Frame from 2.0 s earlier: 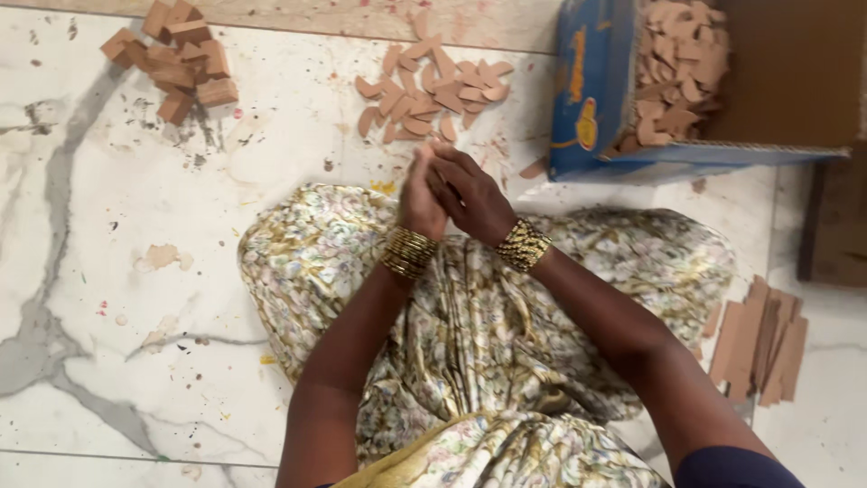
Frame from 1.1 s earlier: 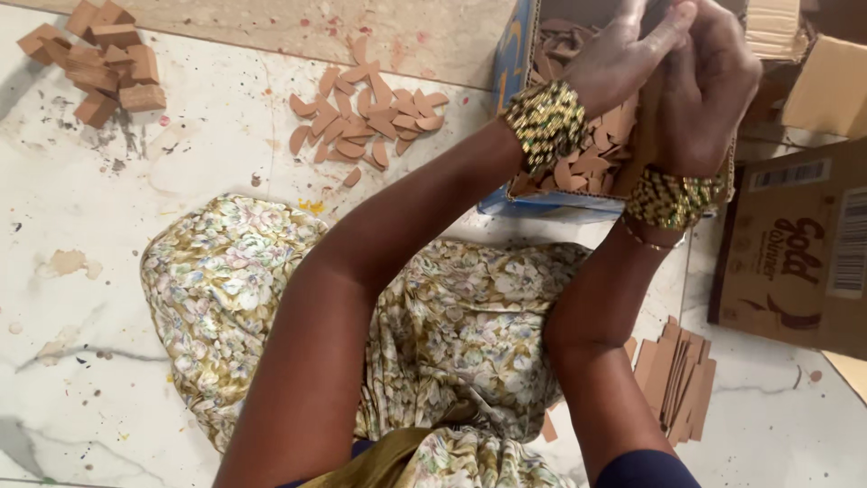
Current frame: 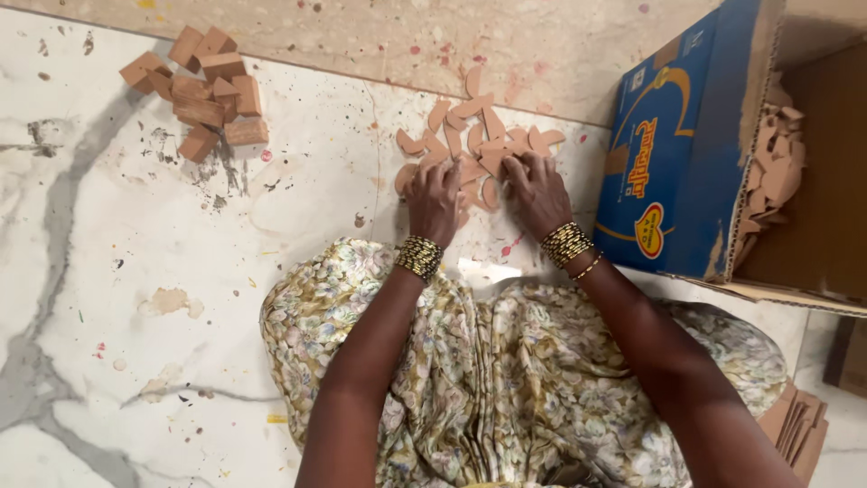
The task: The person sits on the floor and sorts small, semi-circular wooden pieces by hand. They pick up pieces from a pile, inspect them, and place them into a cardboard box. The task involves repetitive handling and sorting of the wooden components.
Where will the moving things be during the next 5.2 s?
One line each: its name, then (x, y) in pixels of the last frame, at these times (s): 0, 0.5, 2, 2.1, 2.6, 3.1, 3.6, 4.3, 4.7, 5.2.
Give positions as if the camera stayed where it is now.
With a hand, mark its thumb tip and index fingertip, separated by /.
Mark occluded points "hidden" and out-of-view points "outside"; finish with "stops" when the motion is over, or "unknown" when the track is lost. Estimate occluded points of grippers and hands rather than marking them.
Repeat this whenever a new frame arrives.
semi-circular wooden piece: (489, 194) (489, 194) (489, 194) (489, 194) (489, 194) (489, 194) (521, 247) hidden hidden hidden
left hand: (461, 196)/(459, 160) (464, 205)/(462, 192) (460, 195)/(455, 187) (472, 212)/(464, 196) (491, 221)/(488, 213) (434, 172)/(433, 172) (431, 189)/(415, 192) (828, 111)/(834, 64) outside (596, 139)/(599, 119)
right hand: (513, 186)/(507, 160) (520, 197)/(527, 183) (515, 197)/(511, 188) (512, 200)/(509, 192) (532, 191)/(525, 185) (521, 199)/(535, 197) (503, 213)/(499, 214) (821, 126)/(855, 91) outside (617, 168)/(606, 142)

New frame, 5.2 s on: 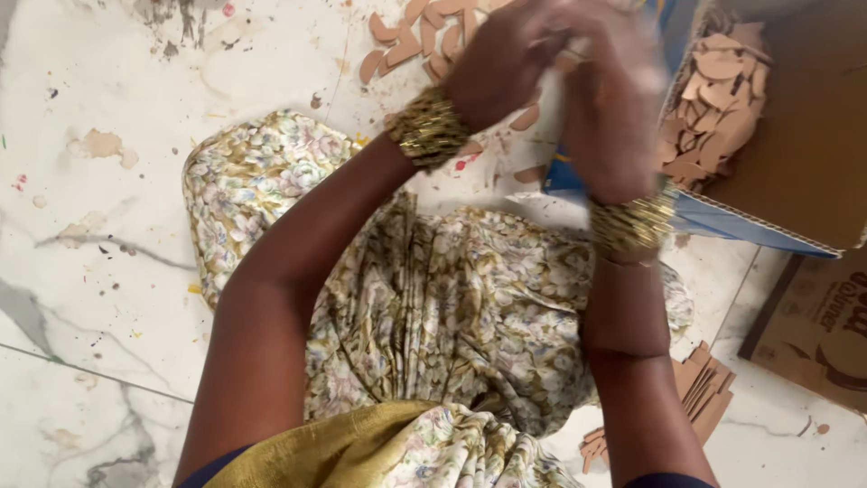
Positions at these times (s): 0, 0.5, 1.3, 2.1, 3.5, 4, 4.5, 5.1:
semi-circular wooden piece: (443, 147) (443, 147) (443, 147) (443, 147) (443, 147) (443, 147) (443, 165) (421, 127)
left hand: (565, 39)/(573, 21) (443, 141)/(449, 133) (400, 121)/(393, 114) (435, 152)/(428, 133) (384, 158)/(364, 123) (414, 127)/(401, 118) (437, 147)/(429, 140) (426, 101)/(433, 114)
right hand: (578, 69)/(570, 36) (470, 151)/(474, 137) (465, 168)/(473, 165) (462, 182)/(474, 163) (640, 217)/(625, 203) (510, 167)/(507, 160) (453, 164)/(468, 155) (482, 148)/(484, 133)

